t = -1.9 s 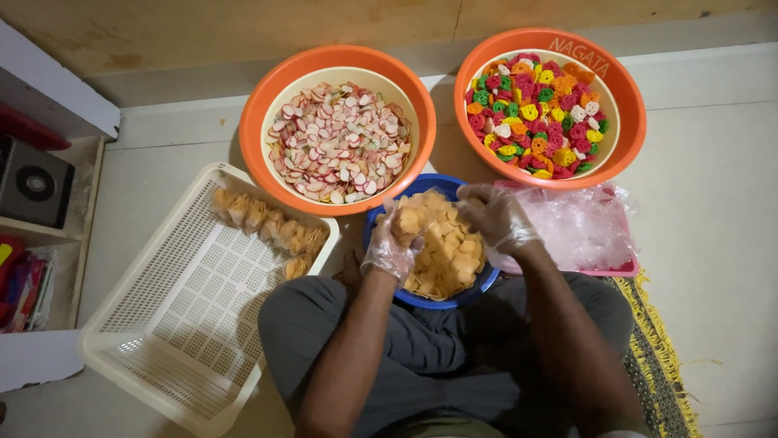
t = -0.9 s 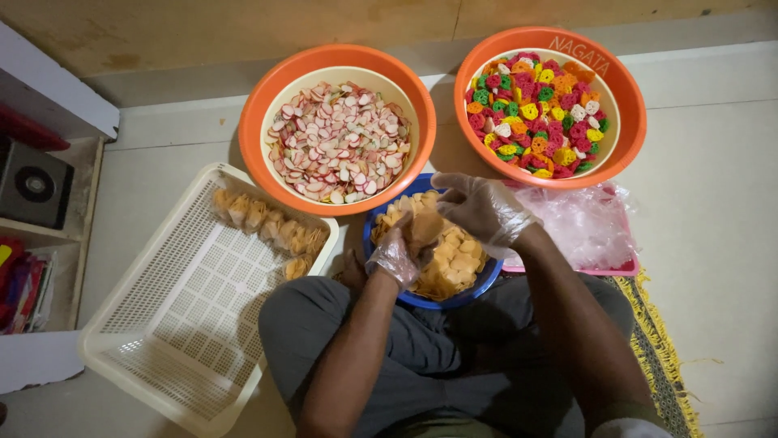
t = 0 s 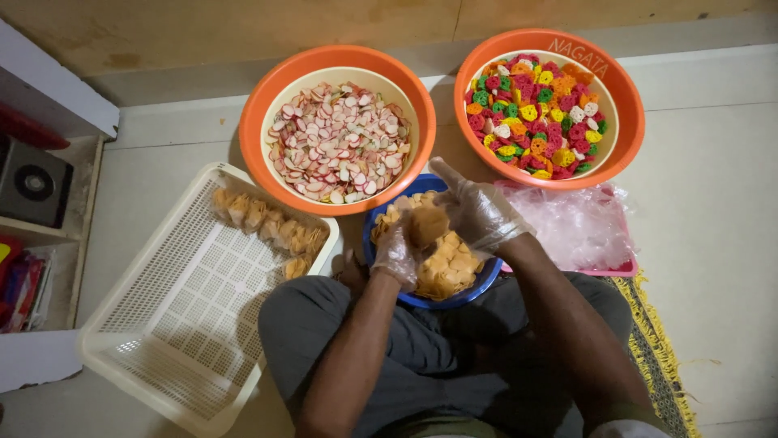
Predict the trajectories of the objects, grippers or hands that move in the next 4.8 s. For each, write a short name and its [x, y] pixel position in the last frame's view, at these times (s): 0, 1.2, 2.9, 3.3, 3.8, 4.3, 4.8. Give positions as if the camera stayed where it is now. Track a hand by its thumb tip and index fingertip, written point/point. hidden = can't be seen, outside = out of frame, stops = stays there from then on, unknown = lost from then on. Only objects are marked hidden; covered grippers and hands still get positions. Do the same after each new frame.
clear plastic bag of tan crackers: [427, 225] [385, 210] [393, 216] [411, 219] [414, 224] [406, 222] [405, 218]
left hand: [416, 203]/[405, 218] [361, 199]/[381, 196] [371, 202]/[383, 206] [387, 203]/[398, 208] [395, 197]/[400, 210] [391, 206]/[398, 213] [384, 203]/[403, 207]
right hand: [448, 208]/[435, 162] [375, 261]/[389, 224] [438, 229]/[439, 218] [446, 201]/[446, 183] [433, 196]/[433, 186] [440, 181]/[439, 182] [407, 258]/[416, 252]

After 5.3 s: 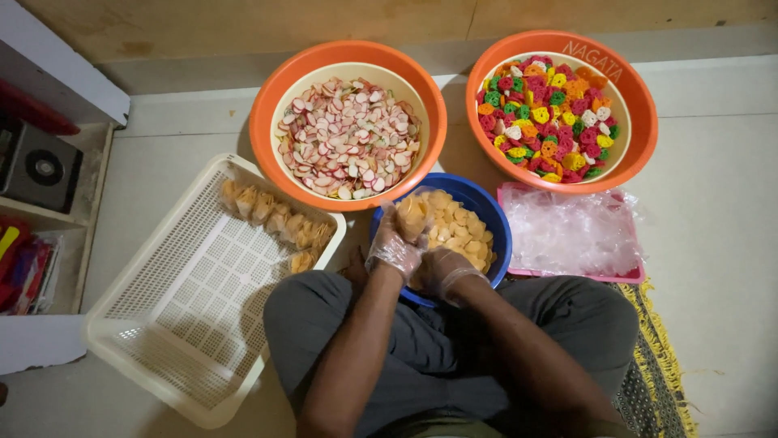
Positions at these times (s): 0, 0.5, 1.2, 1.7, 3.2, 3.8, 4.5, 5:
clear plastic bag of tan crackers: [412, 215] [412, 217] [413, 217] [422, 223] [453, 220] [440, 215] [441, 223] [440, 229]
left hand: [391, 202]/[409, 208] [393, 201]/[409, 208] [395, 200]/[411, 206] [408, 206]/[421, 217] [461, 244]/[445, 199] [448, 245]/[440, 211] [457, 250]/[443, 206] [441, 243]/[445, 204]
right hand: [411, 274]/[423, 274] [430, 273]/[431, 263] [453, 216]/[457, 212] [435, 199]/[437, 187] [434, 253]/[443, 194] [433, 244]/[438, 188] [426, 249]/[433, 201] [440, 226]/[448, 215]

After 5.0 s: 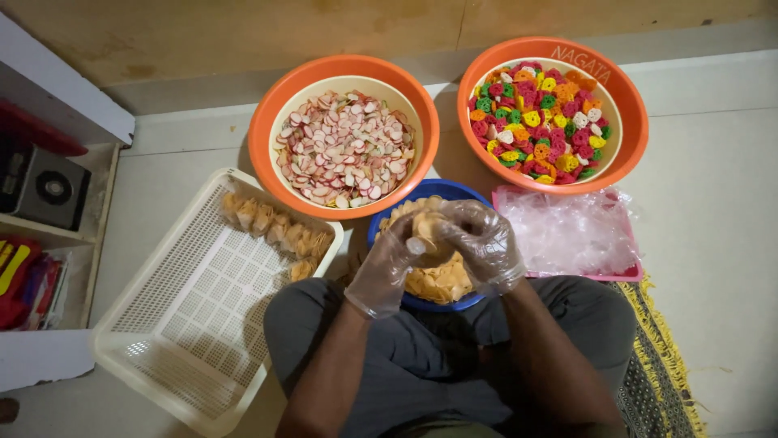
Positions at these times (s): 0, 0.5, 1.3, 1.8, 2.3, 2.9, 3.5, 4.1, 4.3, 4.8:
clear plastic bag of tan crackers: [430, 232] [428, 236] [286, 250] [264, 270] [286, 270] [287, 262] stops
left hand: [430, 245]/[434, 208] [425, 226]/[425, 216] [272, 245]/[266, 249] [266, 276]/[261, 276] [288, 275]/[282, 273] [272, 260]/[271, 265] [251, 256]/[248, 252] [416, 229]/[408, 212] [477, 242]/[469, 226] [525, 256]/[514, 245]
right hand: [431, 230]/[439, 218] [443, 218]/[438, 213] [294, 235]/[289, 234] [249, 258]/[249, 255] [272, 253]/[271, 251] [283, 240]/[281, 235] [328, 222]/[324, 220] [466, 220]/[461, 210] [538, 223]/[535, 214] [633, 246]/[652, 233]

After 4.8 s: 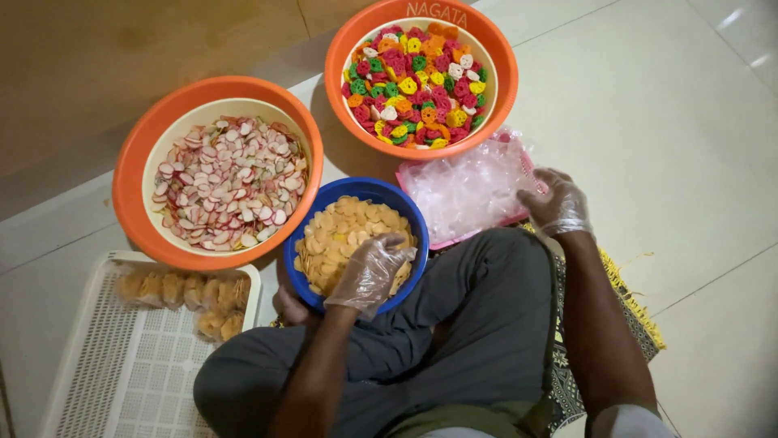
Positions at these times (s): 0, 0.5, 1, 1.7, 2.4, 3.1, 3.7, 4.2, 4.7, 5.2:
clear plastic bag of tan crackers: hidden [519, 166] [528, 164] [394, 214] [357, 221] [359, 226] [347, 234] [344, 224] [335, 229] [319, 229]
left hand: [414, 249]/[406, 238] [406, 252]/[400, 241] [399, 253]/[395, 243] [368, 236]/[363, 221] [334, 237]/[330, 231] [351, 250]/[345, 238] [319, 237]/[326, 246] [309, 235]/[311, 238] [316, 269]/[323, 248] [305, 236]/[308, 235]
right hand: [519, 194]/[533, 175] [525, 173]/[526, 170] [545, 167]/[545, 169] [422, 197]/[421, 197] [376, 220]/[379, 204] [386, 208]/[385, 194] [370, 218]/[370, 210] [369, 209]/[367, 190] [351, 296]/[364, 265] [347, 302]/[355, 274]

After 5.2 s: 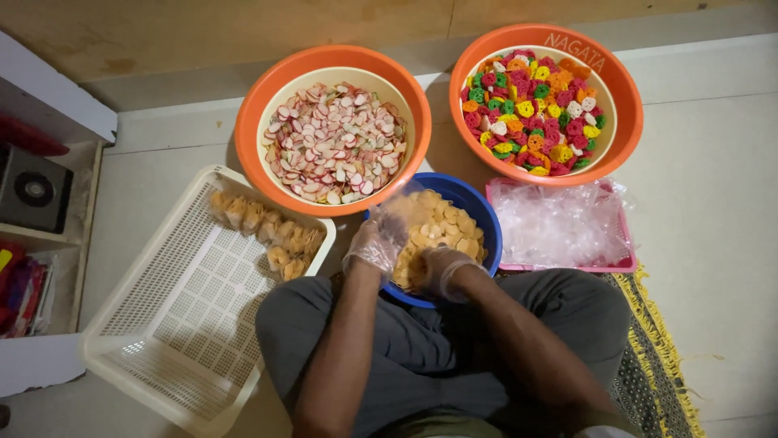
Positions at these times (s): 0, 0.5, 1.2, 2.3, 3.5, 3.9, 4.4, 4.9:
clear plastic bag of tan crackers: [401, 209] [398, 206] [398, 209] [401, 208] [412, 216] [412, 219] stops
left hand: [387, 211]/[389, 211] [383, 215]/[383, 212] [382, 215]/[383, 213] [381, 212]/[380, 212] [382, 212]/[396, 213] [395, 210]/[406, 215] [402, 210]/[408, 211] [405, 201]/[405, 214]
right hand: [411, 285]/[422, 262] [420, 291]/[425, 273] [418, 273]/[421, 266] [448, 227]/[445, 218] [436, 202]/[436, 194] [430, 212]/[435, 191] [437, 208]/[432, 182] [441, 186]/[441, 170]

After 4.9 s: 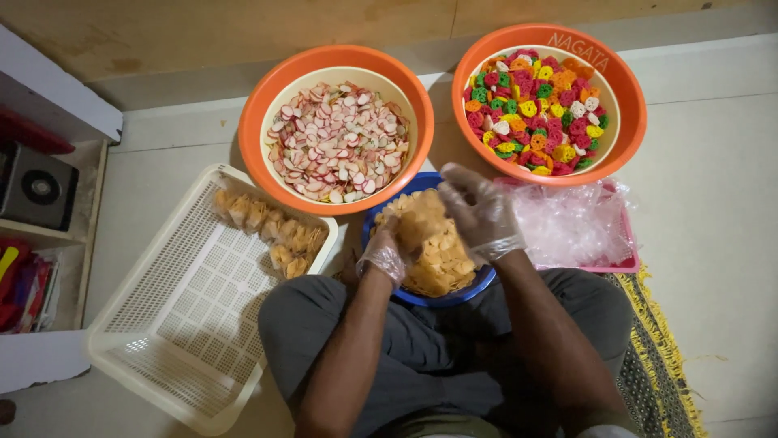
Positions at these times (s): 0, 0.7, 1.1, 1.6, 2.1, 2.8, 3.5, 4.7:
clear plastic bag of tan crackers: [419, 221] [403, 218] [401, 218] [398, 217] [397, 218] [398, 221] [408, 227] [401, 223]
left hand: [407, 202]/[407, 215] [400, 212]/[410, 216] [372, 199]/[400, 201] [379, 207]/[394, 205] [374, 206]/[393, 200] [375, 208]/[392, 208] [394, 205]/[404, 214] [389, 205]/[397, 212]
right hand: [442, 188]/[442, 171] [391, 258]/[407, 250] [385, 246]/[412, 240] [385, 251]/[400, 251] [411, 268]/[412, 252] [430, 237]/[431, 225] [430, 210]/[423, 194] [452, 183]/[448, 175]

